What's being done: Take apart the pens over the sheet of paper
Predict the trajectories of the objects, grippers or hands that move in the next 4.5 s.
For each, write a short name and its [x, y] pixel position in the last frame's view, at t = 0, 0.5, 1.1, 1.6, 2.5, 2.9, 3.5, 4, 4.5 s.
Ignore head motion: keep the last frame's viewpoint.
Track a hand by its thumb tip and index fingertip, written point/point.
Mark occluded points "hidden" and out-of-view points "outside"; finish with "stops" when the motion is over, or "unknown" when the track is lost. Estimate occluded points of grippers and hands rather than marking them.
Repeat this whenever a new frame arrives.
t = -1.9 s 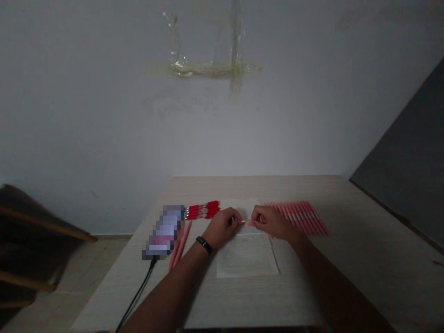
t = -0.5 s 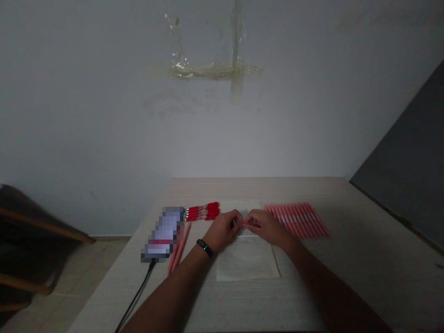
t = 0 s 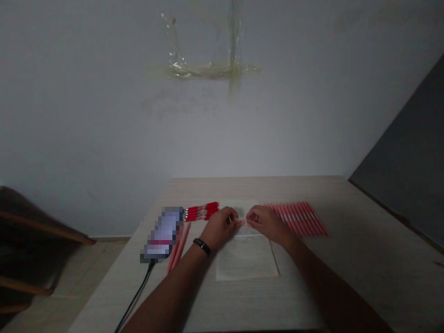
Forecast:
pink pen: [240, 223] [241, 224] [242, 219] [239, 216] [234, 214] [235, 216] [233, 219] [233, 219] [238, 227]
left hand: [238, 223]/[238, 220] [236, 228]/[238, 223] [235, 224]/[241, 219] [238, 221]/[239, 216] [236, 218]/[237, 215] [234, 221]/[235, 212] [236, 218]/[234, 220] [235, 221]/[234, 220] [241, 229]/[244, 230]
right hand: [248, 221]/[248, 221] [250, 219]/[250, 219] [252, 216]/[251, 216] [253, 216]/[248, 212] [252, 217]/[249, 217] [253, 217]/[252, 219] [252, 226]/[254, 226] [258, 236]/[257, 234] [251, 227]/[252, 227]

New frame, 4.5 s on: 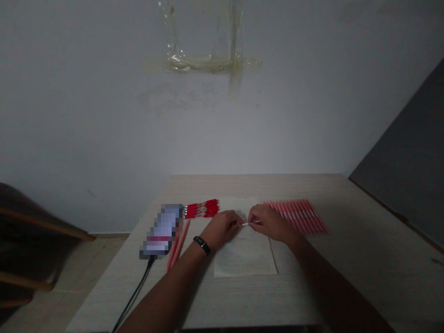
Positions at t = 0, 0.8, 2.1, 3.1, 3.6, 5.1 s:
pink pen: [237, 224] [232, 220] [230, 221] [230, 222] [229, 220] [232, 219]
white pen refill: [246, 224] [240, 215] [239, 218] [241, 224] [240, 221] [241, 217]
left hand: [241, 226]/[244, 228] [233, 222]/[235, 222] [230, 225]/[232, 223] [232, 227]/[232, 226] [232, 223]/[233, 223] [233, 219]/[235, 220]

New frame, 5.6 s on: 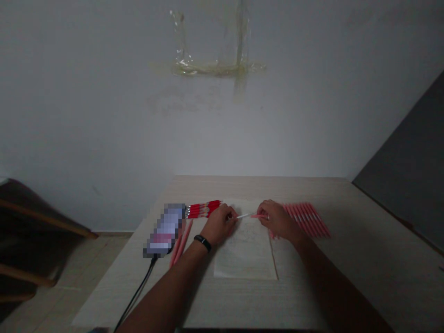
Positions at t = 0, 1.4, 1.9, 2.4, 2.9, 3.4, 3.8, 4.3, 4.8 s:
pink pen: [233, 218] [236, 220] [233, 226] [236, 220] [235, 212] [235, 210] [245, 217] stops
pink pen barrel half: [259, 216] [250, 222] [250, 218] [252, 214] [258, 211] [259, 209] hidden hidden hidden
white pen refill: [243, 216] [239, 220] [240, 212] [247, 206] [247, 207] [247, 209] hidden hidden hidden
left hand: [234, 219]/[235, 221] [246, 220]/[245, 214] [222, 200]/[237, 194] [238, 224]/[237, 220] [236, 214]/[237, 210] [235, 213]/[236, 210] [238, 219]/[242, 218] stops
right hand: [263, 218]/[260, 218] [249, 223]/[247, 222] [249, 221]/[248, 218] [251, 216]/[251, 214] [260, 214]/[256, 212] [264, 213]/[258, 211] [254, 216]/[250, 215] [256, 214]/[257, 217] [256, 214]/[257, 215]

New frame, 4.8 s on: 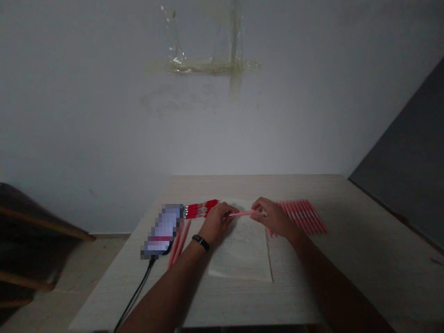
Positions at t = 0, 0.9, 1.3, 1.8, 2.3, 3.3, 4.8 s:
pink pen: [243, 214] [244, 215] [245, 214] [233, 208] [234, 211] [235, 210] [252, 211]
left hand: [234, 217]/[239, 215] [234, 218]/[238, 216] [240, 220]/[243, 216] [239, 212]/[236, 210] [241, 215]/[238, 212] [239, 216]/[238, 212] [241, 238]/[243, 216]

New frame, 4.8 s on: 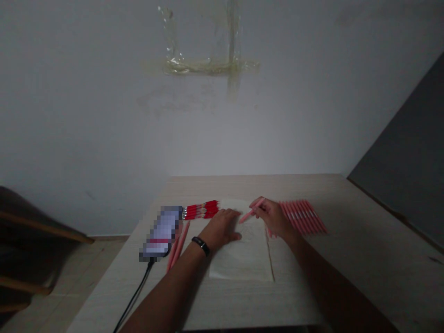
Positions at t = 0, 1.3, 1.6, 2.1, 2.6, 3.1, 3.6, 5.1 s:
pink pen: [252, 211] [257, 207] [254, 197] [236, 206] [234, 208] [232, 205] [233, 207] [318, 211]
left hand: [241, 238]/[242, 216] [239, 238]/[242, 215] [240, 218]/[239, 213] [232, 204]/[234, 207] [228, 203]/[230, 207] [228, 203]/[229, 208] [228, 203]/[230, 207] [240, 227]/[242, 223]
right hand: [253, 208]/[251, 209] [257, 204]/[258, 207] [259, 200]/[261, 199] [248, 213]/[246, 210] [249, 215]/[247, 215] [250, 213]/[247, 214] [250, 217]/[245, 213] [323, 214]/[324, 215]

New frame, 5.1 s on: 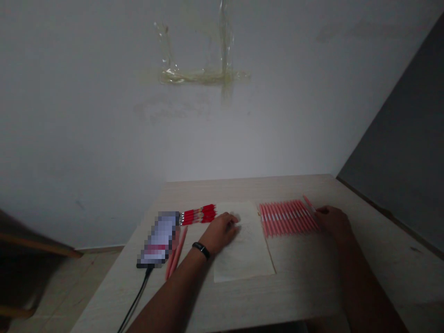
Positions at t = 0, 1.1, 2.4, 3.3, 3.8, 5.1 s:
pink pen: [179, 249] [179, 249] hidden [231, 224] [234, 211] [237, 216]
left hand: [238, 229]/[239, 226] [237, 229]/[239, 225] [197, 227]/[193, 220] [225, 206]/[225, 202] [222, 208]/[213, 211] [233, 218]/[232, 223]
right hand: [316, 213]/[317, 214] [317, 213]/[318, 215] [248, 216]/[248, 219] stops

